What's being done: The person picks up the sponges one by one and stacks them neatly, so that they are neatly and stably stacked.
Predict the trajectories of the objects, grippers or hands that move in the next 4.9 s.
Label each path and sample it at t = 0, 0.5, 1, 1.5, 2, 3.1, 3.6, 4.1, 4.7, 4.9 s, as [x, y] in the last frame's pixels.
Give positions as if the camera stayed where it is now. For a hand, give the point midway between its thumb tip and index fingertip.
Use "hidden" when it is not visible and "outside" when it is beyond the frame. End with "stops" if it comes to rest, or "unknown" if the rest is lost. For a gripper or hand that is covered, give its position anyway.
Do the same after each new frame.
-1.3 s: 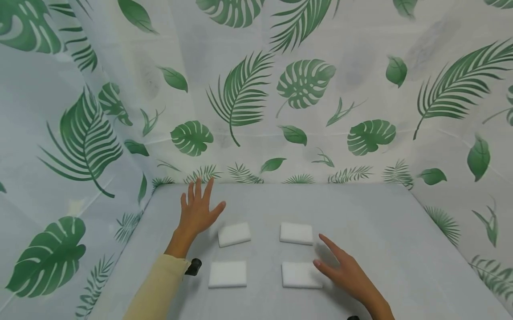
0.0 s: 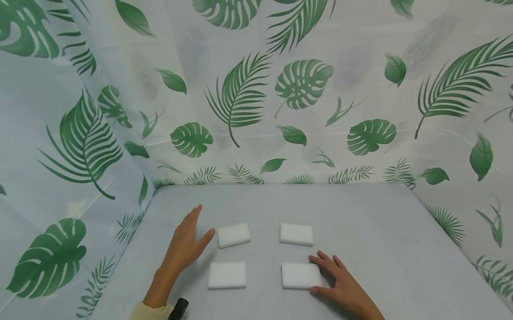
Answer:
white rectangular sponge: [227, 275] [227, 275] [227, 275] [228, 275] [227, 272] [280, 265] [297, 268] [303, 271] stops
left hand: [216, 217] [215, 244] [221, 261] [225, 269] [226, 271] [277, 265] [293, 268] [299, 270] stops

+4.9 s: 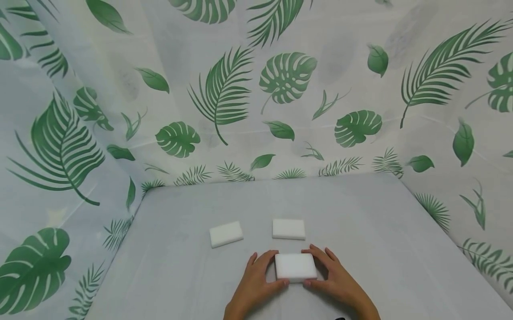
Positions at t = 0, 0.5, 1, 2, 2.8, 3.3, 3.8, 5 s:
white rectangular sponge: [226, 234] [226, 234] [226, 234] [226, 234] [226, 234] [226, 234] [225, 233] [256, 238]
left hand: [292, 264] [282, 253] [247, 238] [225, 227] [225, 235] [225, 236] [225, 234] [254, 237]

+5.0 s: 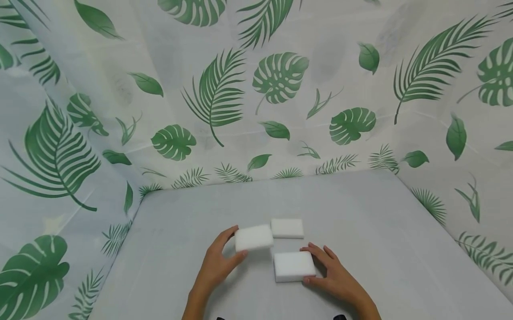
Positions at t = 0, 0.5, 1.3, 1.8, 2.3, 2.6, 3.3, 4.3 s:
white rectangular sponge: [254, 238] [277, 248] [294, 260] stops
left hand: [252, 237] [272, 248] [291, 258] [292, 259] [292, 259] [289, 256] [265, 233] [267, 220]

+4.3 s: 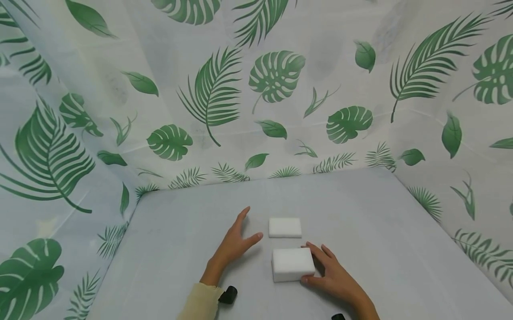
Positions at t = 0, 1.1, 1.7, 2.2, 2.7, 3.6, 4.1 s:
white rectangular sponge: [285, 228] [285, 228] [284, 227] [282, 224] [278, 223] [285, 229] [291, 244]
left hand: [265, 220] [279, 226] [280, 226] [277, 226] [274, 225] [278, 230] [284, 245]

